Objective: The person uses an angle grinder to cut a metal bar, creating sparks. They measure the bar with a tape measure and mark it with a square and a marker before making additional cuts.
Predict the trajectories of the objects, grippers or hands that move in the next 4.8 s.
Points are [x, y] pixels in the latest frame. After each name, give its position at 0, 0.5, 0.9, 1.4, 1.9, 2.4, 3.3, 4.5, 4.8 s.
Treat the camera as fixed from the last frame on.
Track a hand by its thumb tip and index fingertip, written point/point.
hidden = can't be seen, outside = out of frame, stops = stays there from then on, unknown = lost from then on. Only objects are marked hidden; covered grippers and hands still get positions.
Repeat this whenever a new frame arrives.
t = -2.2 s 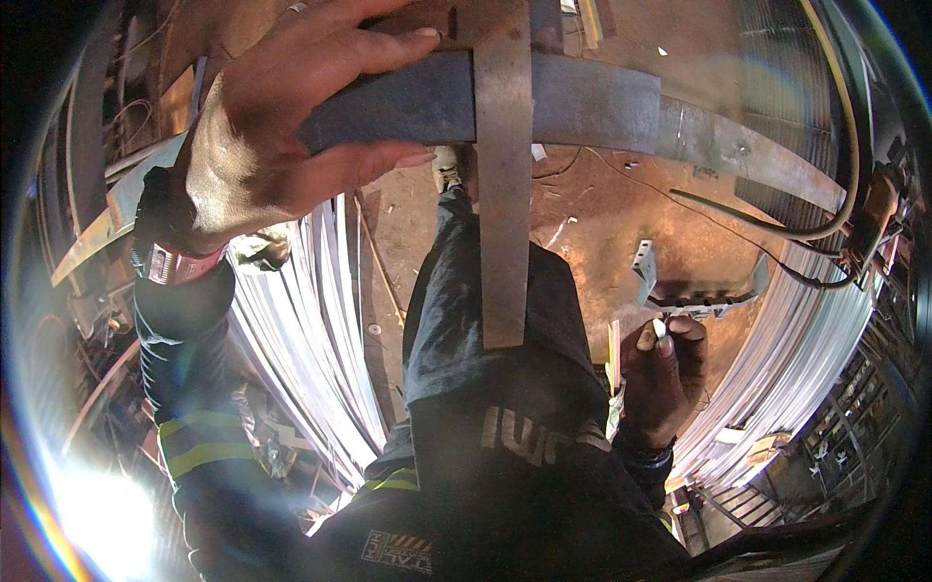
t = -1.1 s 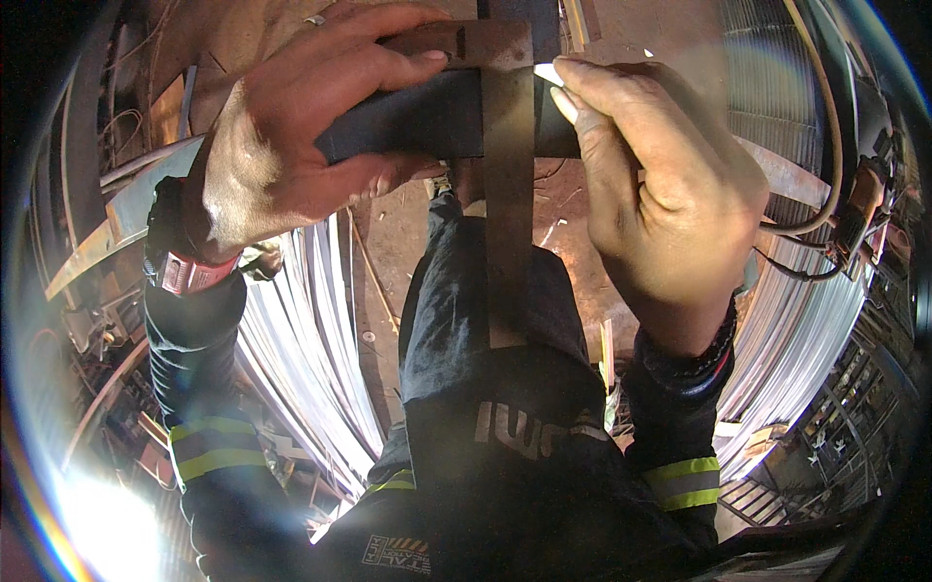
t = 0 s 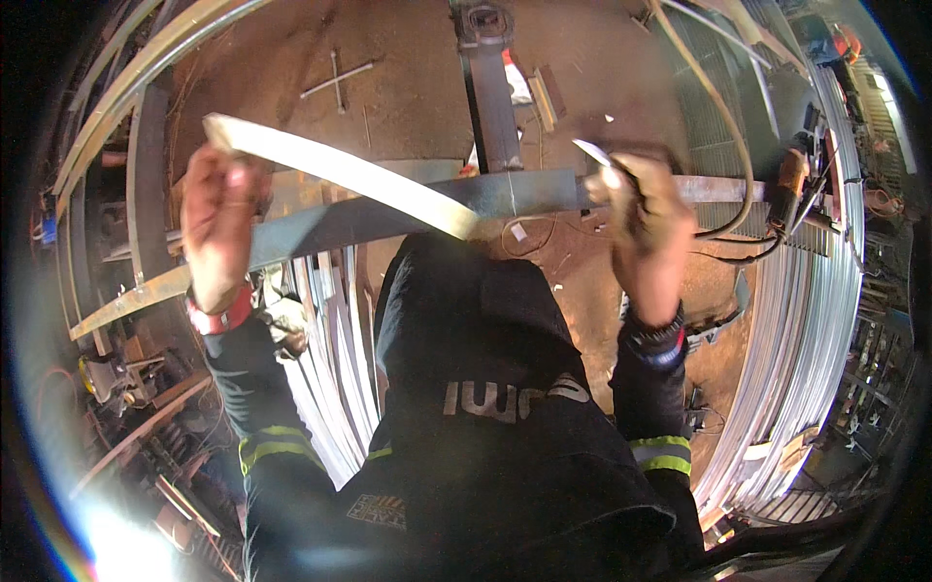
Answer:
metal try square: [317, 159] [121, 215] [155, 199] [151, 220] [144, 233] [144, 233] [144, 233] hidden hidden
white chalk marker: [593, 153] [478, 76] hidden hidden hidden hidden hidden hidden hidden
orange angle grinder: [791, 178] [791, 178] [791, 178] [791, 178] [789, 166] [794, 215] [772, 343] [656, 301] [646, 301]
left hand: [233, 174]/[235, 150] [142, 278]/[133, 270] [145, 241]/[145, 256] [134, 229]/[130, 243] [95, 267]/[90, 276] [767, 319]/[757, 235] [658, 377]/[701, 318] [484, 247]/[449, 191] [474, 256]/[440, 190]
right hand: [604, 185]/[613, 158] [478, 100]/[513, 103] [613, 132]/[636, 120] [734, 256]/[734, 268] [758, 182]/[763, 189] [760, 266]/[762, 249] [731, 351]/[739, 312] [635, 384]/[666, 329] [626, 387]/[656, 329]

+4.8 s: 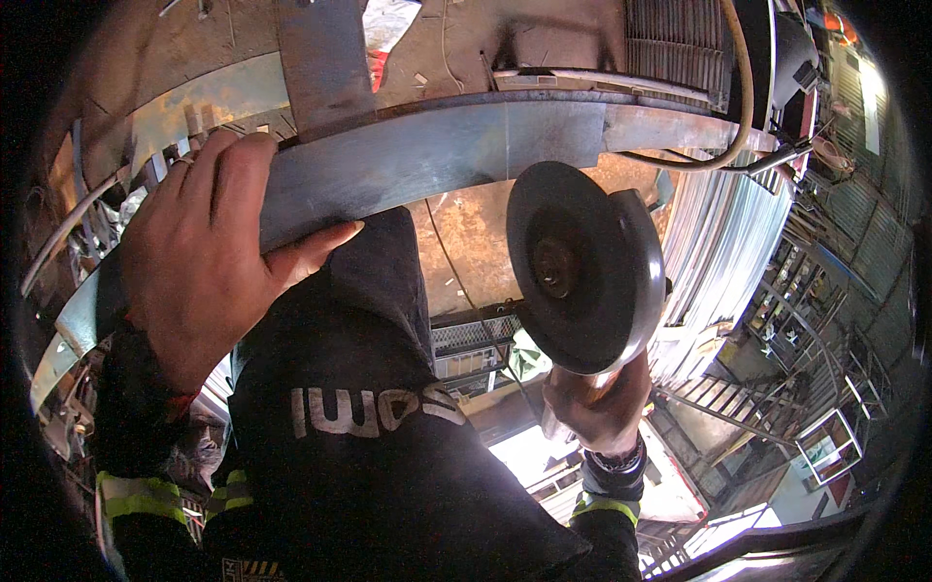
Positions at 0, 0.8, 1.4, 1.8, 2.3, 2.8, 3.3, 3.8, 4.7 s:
orange angle grinder: [593, 310] [589, 299] [590, 296] [596, 291] [601, 285] [606, 271] [614, 258] [615, 249] [616, 227]
right hand: [552, 388]/[594, 310] [539, 381]/[593, 302] [551, 391]/[592, 313] [553, 388]/[592, 313] [555, 390]/[607, 302] [559, 384]/[618, 292] [564, 374]/[632, 279] [563, 369]/[636, 265] [567, 364]/[629, 262]

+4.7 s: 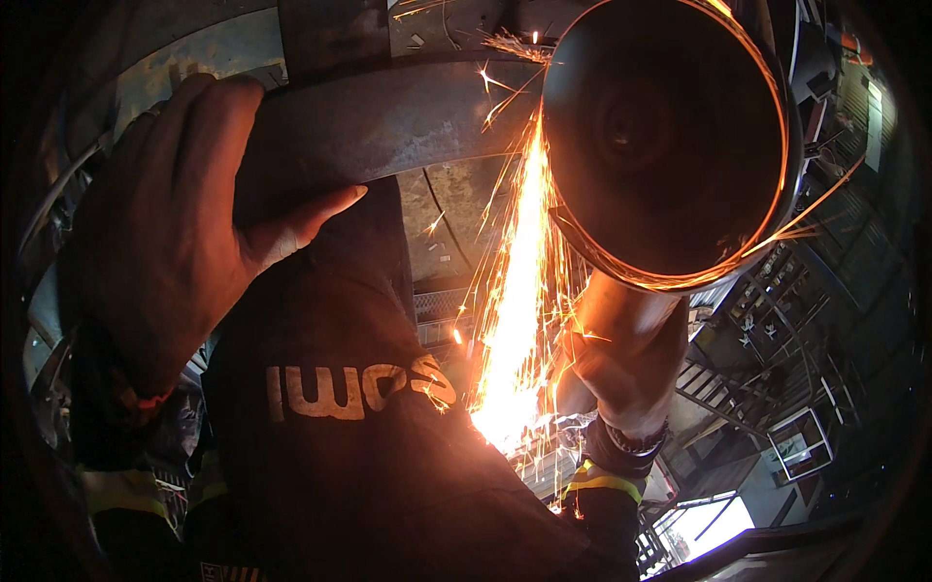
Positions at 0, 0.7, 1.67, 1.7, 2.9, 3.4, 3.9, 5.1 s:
orange angle grinder: [652, 211] [640, 230] [624, 264] [629, 257] [657, 243] [655, 208] [640, 261] [642, 246]
left hand: [312, 211]/[245, 83] [321, 209]/[261, 81] [343, 207]/[292, 92] [344, 205]/[291, 90] [324, 232]/[254, 99] [299, 189]/[237, 72] [315, 211]/[256, 86] [328, 212]/[263, 83]
right hand: [577, 342]/[643, 244] [569, 350]/[632, 259] [572, 364]/[631, 274] [574, 359]/[633, 270] [592, 365]/[642, 278] [588, 341]/[644, 244] [586, 375]/[640, 278] [585, 361]/[639, 269]

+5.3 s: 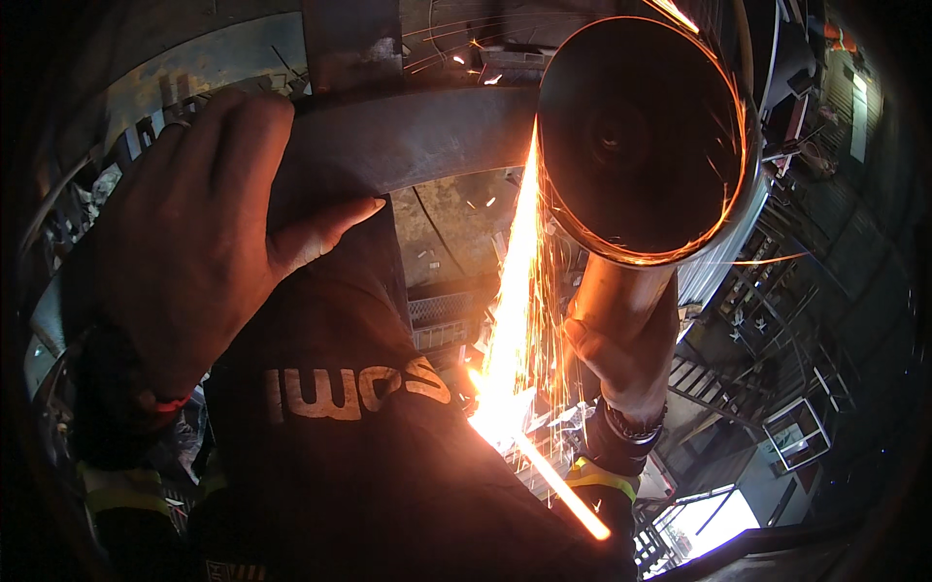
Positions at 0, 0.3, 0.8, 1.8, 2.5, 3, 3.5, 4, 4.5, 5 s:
orange angle grinder: [636, 207] [638, 211] [603, 260] [607, 264] [639, 204] [613, 264] [651, 194] [637, 239] [619, 226] [630, 218]
left hand: [334, 220]/[273, 97] [340, 208]/[282, 89] [322, 220]/[269, 109] [333, 219]/[276, 104] [336, 217]/[278, 105] [341, 217]/[281, 101] [332, 182]/[280, 59] [350, 207]/[293, 90] [329, 215]/[272, 106] [339, 214]/[282, 107]
right hand: [578, 327]/[623, 241] [585, 328]/[630, 239] [562, 360]/[608, 269] [568, 362]/[615, 266] [580, 325]/[626, 235] [576, 365]/[620, 267] [595, 315]/[645, 219] [586, 344]/[633, 257] [564, 338]/[617, 250] [577, 329]/[621, 242]

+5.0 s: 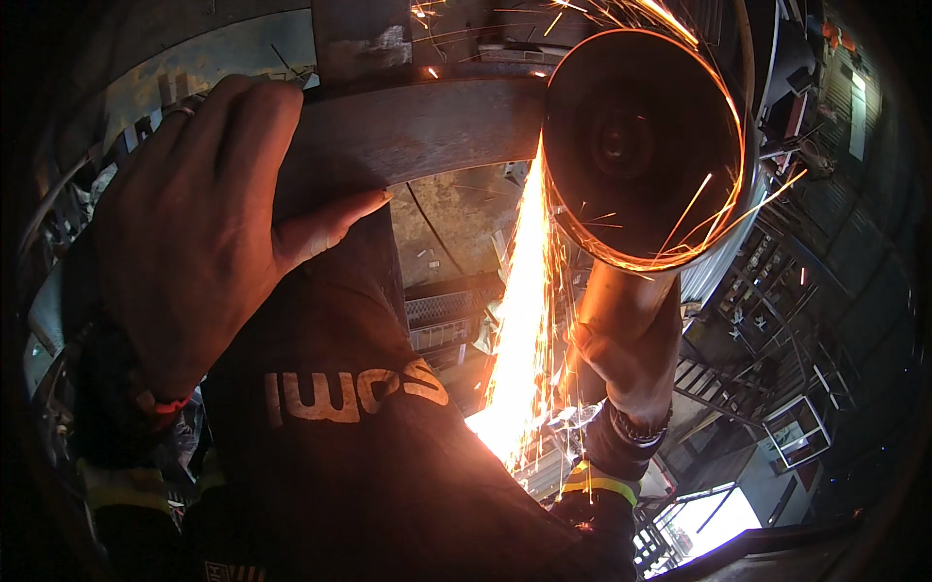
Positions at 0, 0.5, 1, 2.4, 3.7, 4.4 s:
orange angle grinder: [641, 214] [617, 255] [618, 253] [629, 207] [625, 231] [628, 224]
left hand: [334, 209]/[273, 93] [327, 212]/[271, 94] [320, 210]/[260, 96] [315, 206]/[260, 98] [319, 207]/[263, 90] [321, 212]/[264, 94]
right hand: [586, 330]/[631, 240] [573, 359]/[623, 264] [567, 356]/[619, 263] [569, 325]/[627, 236] [573, 338]/[626, 249] [571, 339]/[625, 242]

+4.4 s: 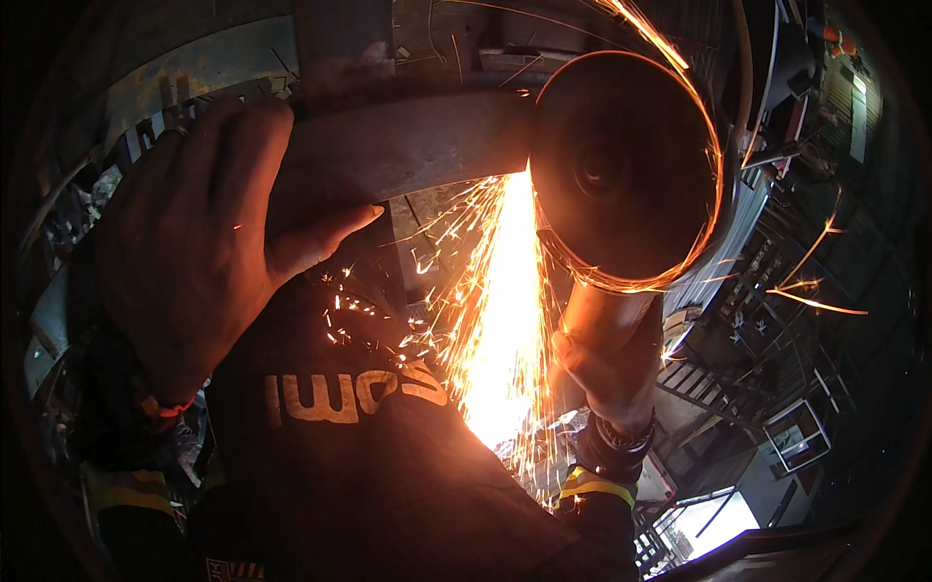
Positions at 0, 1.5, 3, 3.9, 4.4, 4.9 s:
orange angle grinder: [620, 233] [619, 232] [760, 180] [756, 99] stops
left hand: [320, 221]/[263, 108] [329, 227]/[268, 120] [328, 239]/[317, 227] [362, 226]/[348, 216] [368, 217]/[354, 206] [378, 221]/[365, 210]
right hand: [563, 346]/[618, 250] [565, 341]/[616, 254] [751, 205]/[729, 166] [722, 111]/[739, 113] stops

